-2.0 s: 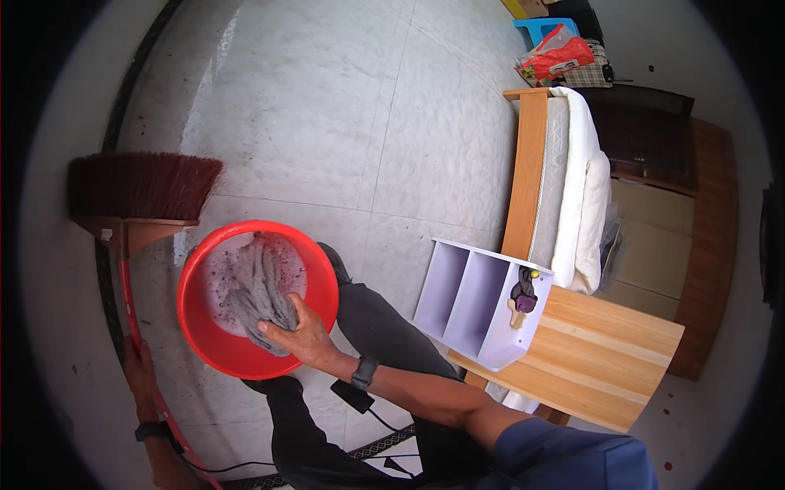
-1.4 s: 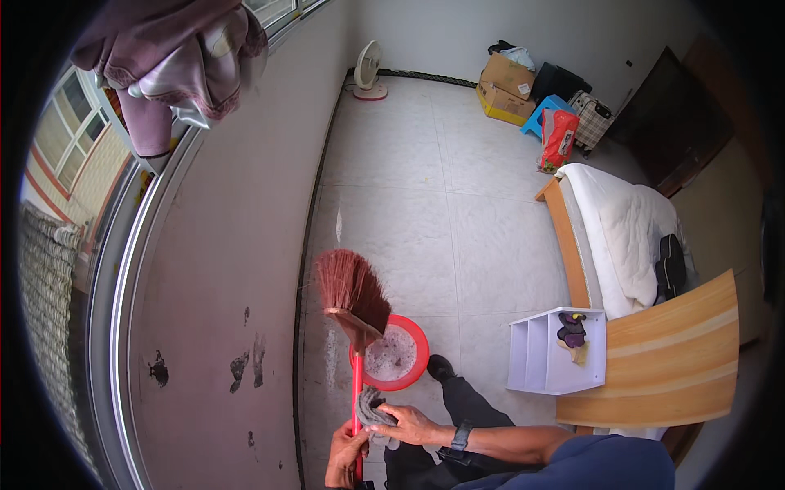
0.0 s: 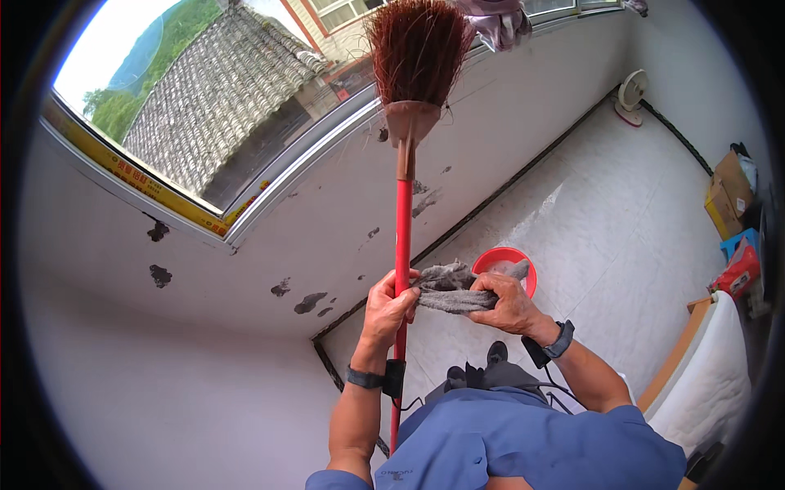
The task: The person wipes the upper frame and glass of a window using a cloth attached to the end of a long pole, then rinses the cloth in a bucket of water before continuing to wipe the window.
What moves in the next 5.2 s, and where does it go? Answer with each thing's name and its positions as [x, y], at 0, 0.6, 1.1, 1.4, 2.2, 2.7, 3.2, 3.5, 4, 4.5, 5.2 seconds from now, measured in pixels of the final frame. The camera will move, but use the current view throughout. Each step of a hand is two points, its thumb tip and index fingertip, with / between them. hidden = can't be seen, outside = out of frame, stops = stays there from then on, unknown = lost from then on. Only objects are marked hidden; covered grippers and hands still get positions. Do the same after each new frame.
red-handled broom: [404, 239] [345, 358] [354, 404] [385, 381] [384, 347] [360, 334] [363, 346] [369, 330] [341, 278] [315, 249] [203, 145]
grey cloth: [456, 288] [431, 309] [379, 210] [344, 227] [316, 239] [274, 234] [366, 197] [376, 190] [335, 155] [272, 174] [95, 73]
left hand: [419, 289]/[418, 276] [337, 372]/[360, 373] [344, 420]/[368, 421] [374, 401]/[387, 397] [385, 366]/[388, 366] [367, 348]/[363, 352] [363, 364]/[359, 365] [373, 343]/[371, 346] [350, 284]/[349, 292] [321, 247]/[325, 259] [168, 81]/[178, 97]
right hand: [472, 311]/[479, 297] [422, 257]/[434, 240] [367, 175]/[364, 161] [349, 179]/[340, 180] [364, 242]/[338, 236] [389, 224]/[372, 219] [427, 132]/[427, 129] [459, 157]/[451, 148] [377, 213]/[372, 199] [410, 325]/[418, 320] [349, 283]/[357, 298]

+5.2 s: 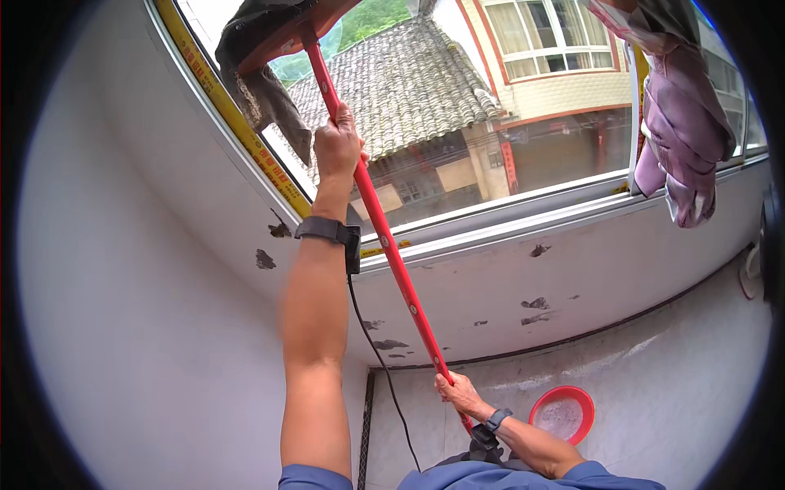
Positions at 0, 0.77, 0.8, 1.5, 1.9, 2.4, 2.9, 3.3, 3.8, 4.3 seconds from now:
red-handled broom: [365, 190] [521, 239] [517, 222] [609, 322] [619, 265] [603, 124] [517, 134] [361, 46] [385, 136] [300, 132]
grey cloth: [258, 49] [469, 72] [455, 42] [575, 191] [561, 98] outside outside outside outside outside
left hand: [346, 104]/[354, 123] [523, 200]/[528, 205] [513, 171]/[520, 172] [616, 292]/[614, 303] [624, 219]/[623, 233] [623, 136]/[626, 147] [569, 265]/[572, 244] [437, 178]/[445, 146] [466, 348]/[471, 322] [366, 281]/[389, 262]
right hand: [438, 376]/[437, 387] [549, 434]/[555, 450] [548, 421]/[556, 439] outside [611, 463]/[602, 477] [624, 346]/[607, 357] [576, 419]/[565, 424] [493, 298]/[475, 324] [480, 396]/[475, 410] [412, 356]/[408, 378]

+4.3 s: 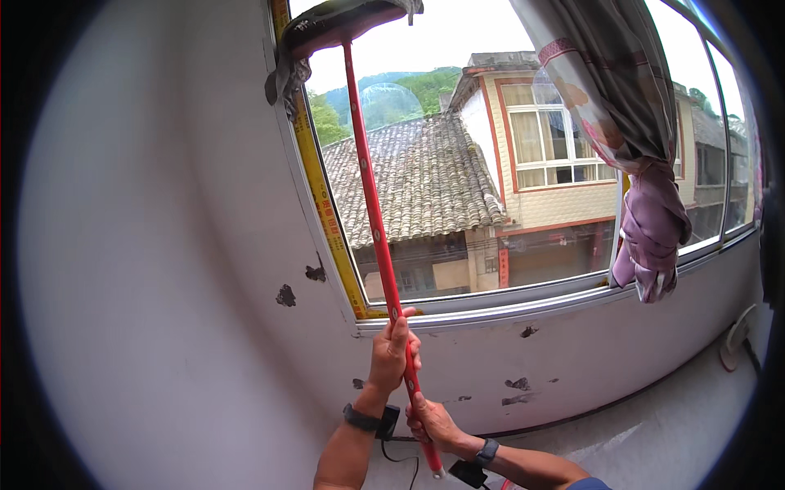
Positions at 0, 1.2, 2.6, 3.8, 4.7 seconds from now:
red-handled broom: [370, 196] [521, 196] [470, 239] [456, 433] [586, 383]
grey cloth: [331, 22] outside [353, 18] [431, 287] [577, 223]
left hand: [399, 321]/[414, 313] [552, 280]/[554, 287] [509, 297]/[513, 300] [466, 444]/[476, 449] [596, 378]/[595, 388]
right hand: [419, 393]/[409, 415] [549, 394]/[532, 419] [539, 410]/[529, 435] outside outside

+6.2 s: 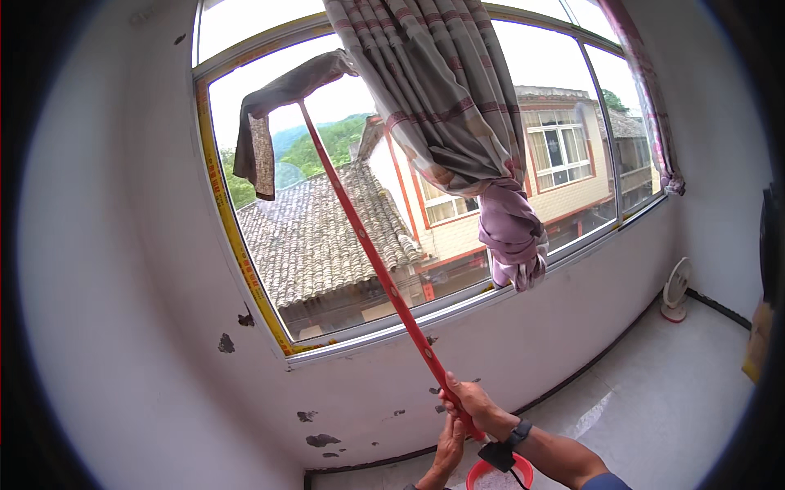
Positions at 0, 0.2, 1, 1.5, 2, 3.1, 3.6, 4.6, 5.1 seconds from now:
red-handled broom: [364, 239] [343, 213] [409, 295] [606, 291] [603, 341] [655, 308] [662, 266] [676, 248] [687, 247]
grey cloth: [288, 88] [276, 58] [438, 77] [516, 105] [561, 227] [615, 228] [627, 203] [641, 184] [655, 197]
left hand: [457, 421]/[452, 402] [422, 405]/[423, 385] [492, 374]/[500, 349] [644, 310]/[645, 297] [619, 340]/[621, 346] [672, 310]/[675, 316] [671, 264]/[672, 270] [688, 249]/[688, 252] [692, 247]/[693, 251]
right hand: [452, 373]/[443, 398] [417, 326]/[409, 346] [513, 438]/[512, 448] [642, 455]/[628, 475] [659, 440]/[657, 462] [720, 377]/[721, 397] [717, 335]/[719, 354] [725, 307]/[728, 323] [737, 284]/[742, 297]

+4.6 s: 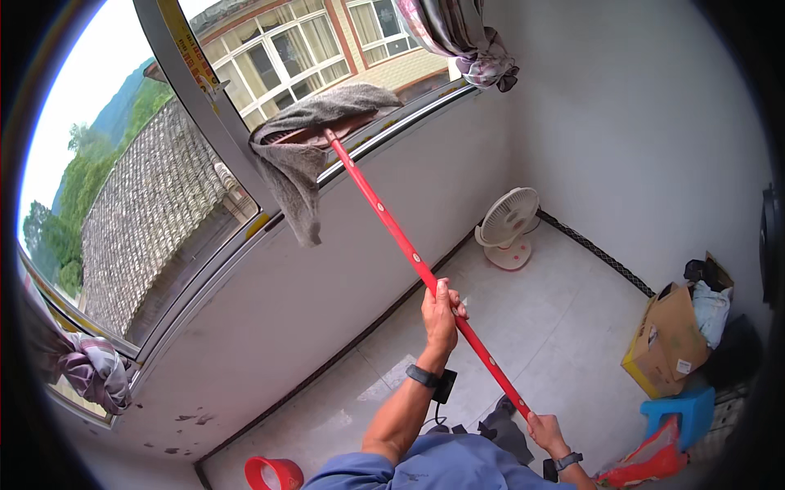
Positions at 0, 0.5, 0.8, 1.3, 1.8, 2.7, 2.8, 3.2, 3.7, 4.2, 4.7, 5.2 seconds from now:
red-handled broom: [418, 261] [472, 244] [505, 201] [543, 171] [461, 227] [418, 193] [415, 161] [475, 141] [512, 158] [489, 162] [494, 92] [518, 176]
grey cloth: [313, 122] [377, 134] [405, 111] [444, 94] [374, 123] [326, 59] [331, 23] [372, 25] [422, 87] [397, 92] outside [436, 92]
left hand: [440, 284]/[447, 282] [487, 247]/[493, 250] [525, 207]/[529, 211] [561, 170]/[566, 175] [487, 231]/[495, 231] [450, 186]/[458, 192] [440, 149]/[447, 158] [493, 137]/[496, 150] [537, 162]/[542, 171] [541, 167]/[542, 171] [503, 72]/[503, 79] [544, 179]/[548, 188]
right hand: [529, 414]/[529, 436] [595, 362]/[598, 386] [628, 313]/[634, 339] [647, 277]/[650, 300] [600, 315]/[606, 329] [551, 292]/[553, 308] [539, 274]/[542, 291] [572, 260]/[575, 284] [611, 280]/[614, 302] [611, 280]/[613, 298] [564, 197]/[566, 221] [613, 277]/[619, 297]

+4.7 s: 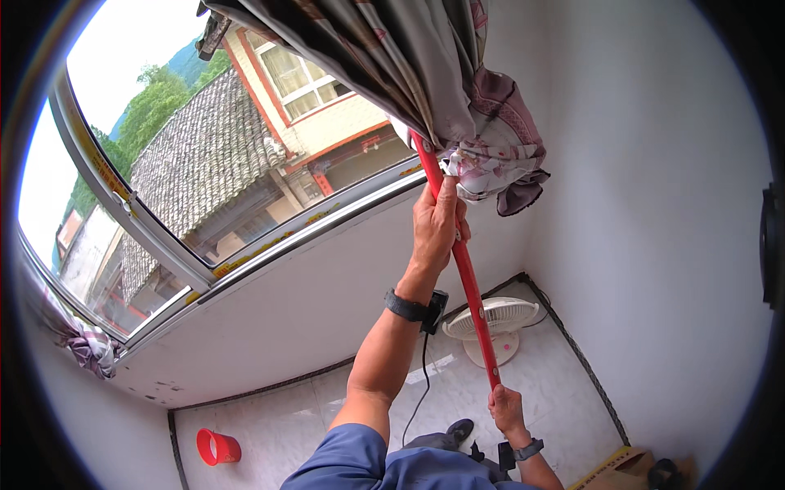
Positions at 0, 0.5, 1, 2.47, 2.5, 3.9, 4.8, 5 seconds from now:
red-handled broom: [444, 202] [477, 311] [431, 220] [143, 278] [147, 293] outside outside outside
grey cloth: [213, 31] [387, 169] [249, 67] [79, 103] [83, 116] [265, 447] [285, 428] [294, 417]
left hand: [449, 180]/[460, 183] [499, 339]/[502, 350] [444, 349]/[448, 327] [315, 477]/[331, 473] outside/[339, 487] outside outside outside
right hand: [500, 386]/[492, 407] [539, 465]/[534, 482] [483, 400]/[479, 417] [171, 364]/[175, 369] [167, 369]/[172, 375] [260, 382]/[265, 387] [306, 340]/[308, 350] [357, 362]/[364, 370]

